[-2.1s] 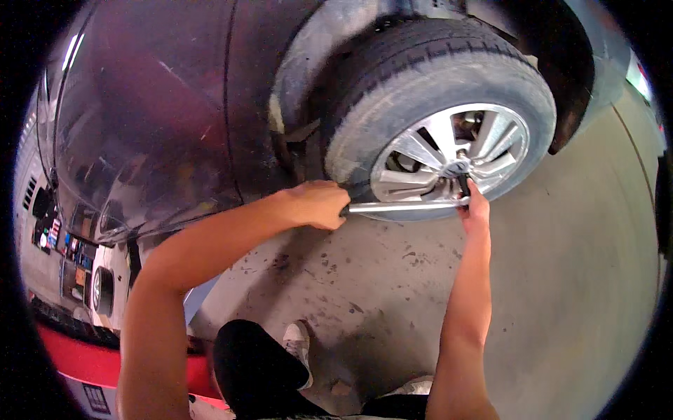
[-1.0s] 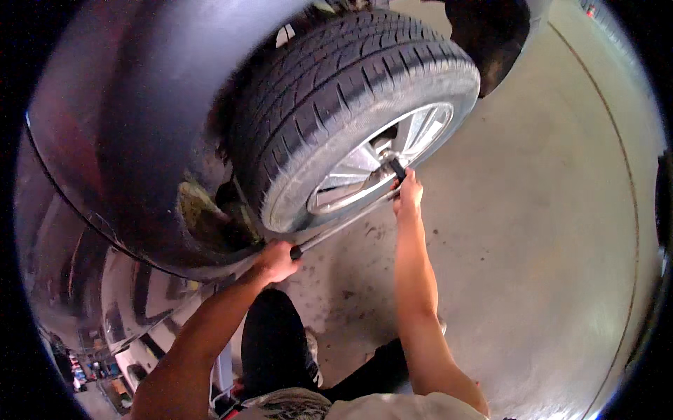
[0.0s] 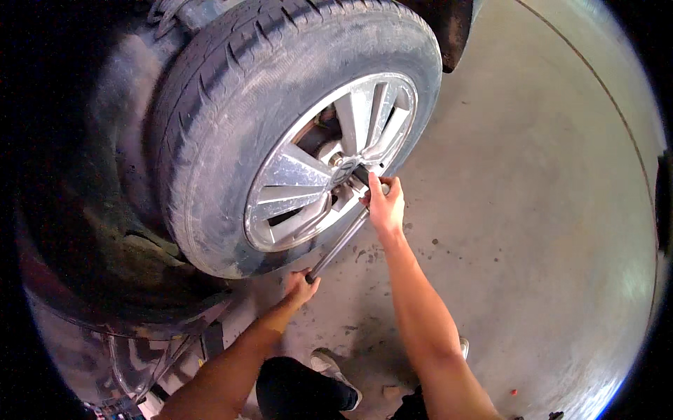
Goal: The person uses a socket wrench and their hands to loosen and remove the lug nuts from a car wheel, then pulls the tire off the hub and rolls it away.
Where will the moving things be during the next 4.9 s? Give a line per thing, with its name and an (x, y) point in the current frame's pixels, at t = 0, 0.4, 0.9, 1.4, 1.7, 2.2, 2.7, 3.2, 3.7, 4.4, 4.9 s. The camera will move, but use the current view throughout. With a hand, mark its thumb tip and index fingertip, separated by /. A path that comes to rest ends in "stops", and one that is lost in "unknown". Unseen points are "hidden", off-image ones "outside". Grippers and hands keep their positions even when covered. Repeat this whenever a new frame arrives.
steel extension pipe with black grip: (330, 255) (342, 241) (291, 286) (292, 268) (337, 249) (285, 289) (312, 254) (339, 257) (276, 271) (295, 263) (300, 266)
chrome ratchet wrench: (364, 214) (365, 210) (357, 222) (355, 213) (359, 211) (358, 220) (354, 210) (380, 218) (353, 203) (359, 201) (361, 206)
black deep socket: (364, 175) (362, 171) (366, 175) (364, 169) (353, 174) (363, 172) (361, 167) (381, 180) (362, 153) (370, 156) (378, 161)
left hand: (319, 279)/(312, 272) (337, 258)/(331, 257) (275, 317)/(258, 310) (279, 303)/(264, 295) (335, 273)/(325, 271) (262, 325)/(243, 321) (300, 285)/(284, 280) (327, 281)/(314, 275) (262, 307)/(238, 294) (276, 298)/(268, 291) (280, 295)/(274, 294)
right hand: (373, 173)/(375, 182) (367, 173)/(369, 175) (372, 173)/(364, 180) (368, 164)/(361, 174) (354, 176)/(360, 174) (368, 169)/(361, 178) (358, 170)/(362, 174) (382, 186)/(386, 185) (363, 145)/(360, 151) (376, 141)/(370, 154) (391, 149)/(382, 158)

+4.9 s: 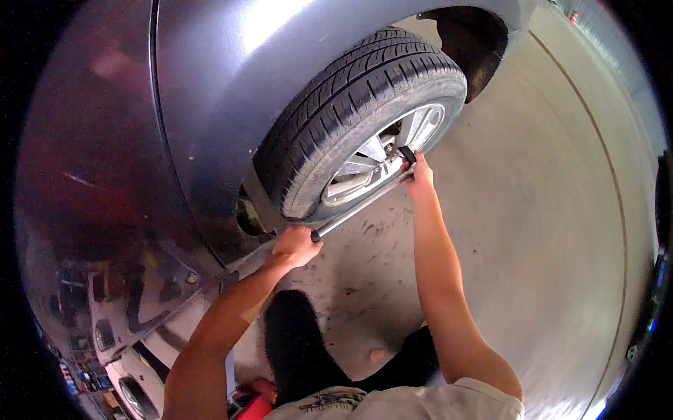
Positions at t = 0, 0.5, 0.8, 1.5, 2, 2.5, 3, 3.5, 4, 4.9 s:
steel extension pipe with black grip: (341, 219) (340, 228) (357, 217) (336, 220) (339, 215) (370, 204) (358, 214) (345, 235) (330, 265) (374, 297)
chrome ratchet wrench: (393, 184) (388, 191) (393, 188) (387, 176) (391, 172) (396, 174) (397, 179) (397, 183) (393, 198) (388, 187)
black deep socket: (407, 155) (402, 161) (407, 154) (398, 144) (397, 143) (405, 145) (405, 149) (403, 146) (405, 145) (411, 147)
left hand: (320, 240)/(312, 241) (323, 246)/(314, 244) (349, 233)/(343, 230) (327, 237)/(311, 233) (307, 231)/(297, 223) (367, 220)/(354, 219) (348, 229)/(336, 231) (335, 254)/(320, 257) (320, 284)/(308, 287) (387, 252)/(381, 245)
right hand: (418, 149)/(410, 154) (411, 154)/(406, 161) (414, 150)/(414, 158) (401, 145)/(401, 147) (409, 144)/(400, 140) (411, 152)/(414, 144) (416, 156)/(411, 155) (411, 151)/(412, 150) (412, 149)/(414, 151) (419, 145)/(413, 150)

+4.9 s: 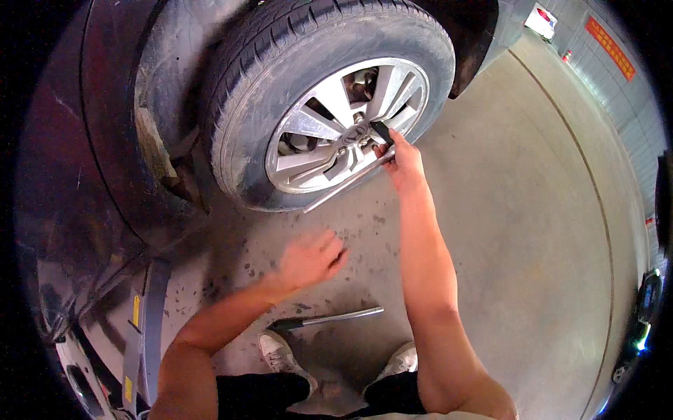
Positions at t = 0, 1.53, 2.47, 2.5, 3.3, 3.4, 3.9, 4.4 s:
chrome ratchet wrench: (352, 180) (352, 169) (354, 176) (355, 176) (342, 173) (352, 175) (335, 161) (361, 180)
black deep socket: (383, 132) (369, 132) stops
left hand: (345, 255)/(337, 245) (332, 197)/(320, 187) (345, 199)/(334, 194) (350, 197)/(340, 193) (310, 205)/(300, 194) (331, 203)/(322, 193) (307, 181)/(294, 173) (349, 203)/(345, 200)
right hand: (392, 130)/(386, 137) (374, 131)/(374, 137) (367, 135)/(378, 134) (366, 135)/(378, 132) (368, 131)/(365, 137) (371, 131)/(369, 137) (381, 131)/(374, 135) (368, 137)/(381, 136)

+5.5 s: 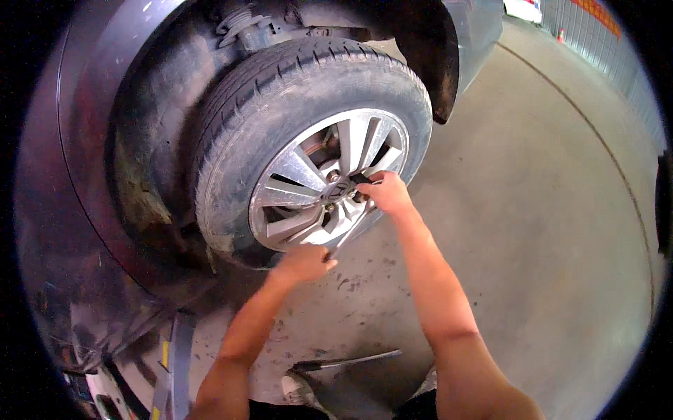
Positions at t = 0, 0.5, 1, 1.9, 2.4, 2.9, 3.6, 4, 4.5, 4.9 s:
chrome ratchet wrench: (350, 231) (338, 228) (335, 226) (340, 231) (345, 229) (332, 230) (365, 225) (357, 227) (348, 233) (357, 259)
black deep socket: (363, 182) (355, 184) (361, 184) (362, 183) (358, 184) (362, 183) (360, 183) (360, 182) (360, 184) (371, 215)
left hand: (334, 262)/(323, 256) (318, 260)/(308, 251) (305, 255)/(291, 247) (315, 266)/(305, 260) (334, 261)/(329, 253) (312, 258)/(299, 251) (373, 244)/(367, 244) (360, 243)/(354, 244) (343, 248)/(335, 245) (351, 273)/(342, 271)
right hand: (360, 188)/(368, 186) (359, 181)/(352, 191) (360, 186)/(361, 193) (369, 183)/(368, 189) (365, 180)/(357, 193) (366, 187)/(367, 194) (366, 182)/(362, 192) (361, 181)/(366, 189) (365, 183)/(366, 191) (372, 221)/(375, 225)

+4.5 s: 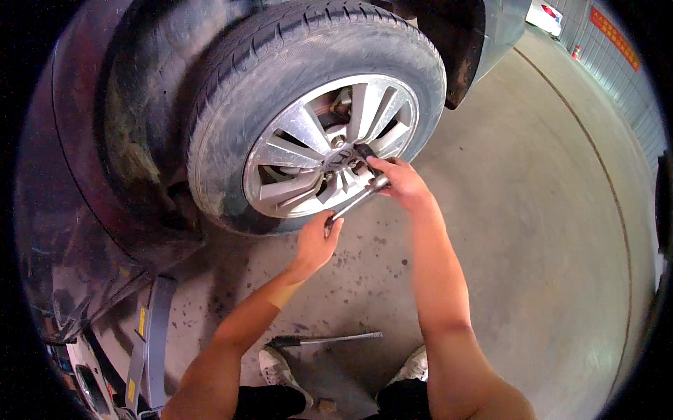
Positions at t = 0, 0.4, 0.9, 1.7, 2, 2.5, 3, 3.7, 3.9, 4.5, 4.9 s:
chrome ratchet wrench: (354, 202) (357, 232) (349, 241) (328, 273) (344, 305) stops
black deep socket: (367, 155) (372, 189) (369, 208) (368, 174) (379, 156) (369, 155) (374, 158) (379, 161) (375, 158) (381, 160) (379, 163)
left hand: (340, 219)/(332, 215) (345, 247)/(334, 243) (337, 252)/(324, 248) (377, 284)/(356, 275) (374, 306)/(362, 300) (371, 305)/(361, 301) (359, 161)/(366, 165) (369, 150)/(371, 157) (365, 150)/(370, 155) (373, 146)/(378, 156) (379, 148)/(382, 155)
right hand: (373, 155)/(371, 164) (373, 195)/(375, 200) (367, 216)/(372, 216) (364, 179)/(368, 188) (380, 158)/(383, 165) (366, 163)/(378, 156) (386, 153)/(379, 160) (376, 167)/(385, 159) (385, 162)/(392, 159) (378, 158)/(387, 157) (376, 170)/(391, 162)

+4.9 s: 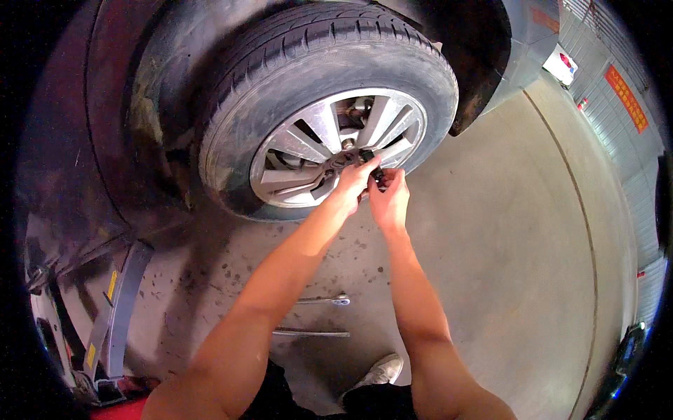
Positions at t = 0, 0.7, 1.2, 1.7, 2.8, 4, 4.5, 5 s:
black deep socket: (375, 171) (370, 175) (372, 186) (376, 194) (360, 176) stops
chrome lug nut: hidden hidden (363, 160) (373, 167) (344, 279) stops
left hand: (379, 157)/(379, 164) (371, 160)/(373, 167) (373, 165)/(375, 168) (373, 173)/(376, 162) (344, 193)/(350, 203) (347, 173)/(351, 183) stops
right hand: (371, 177)/(387, 172) (373, 173)/(378, 178) (367, 187)/(367, 181) (385, 197)/(382, 193) (353, 188)/(364, 181) (360, 180)/(365, 183) (358, 182)/(354, 191) (364, 179)/(364, 183)

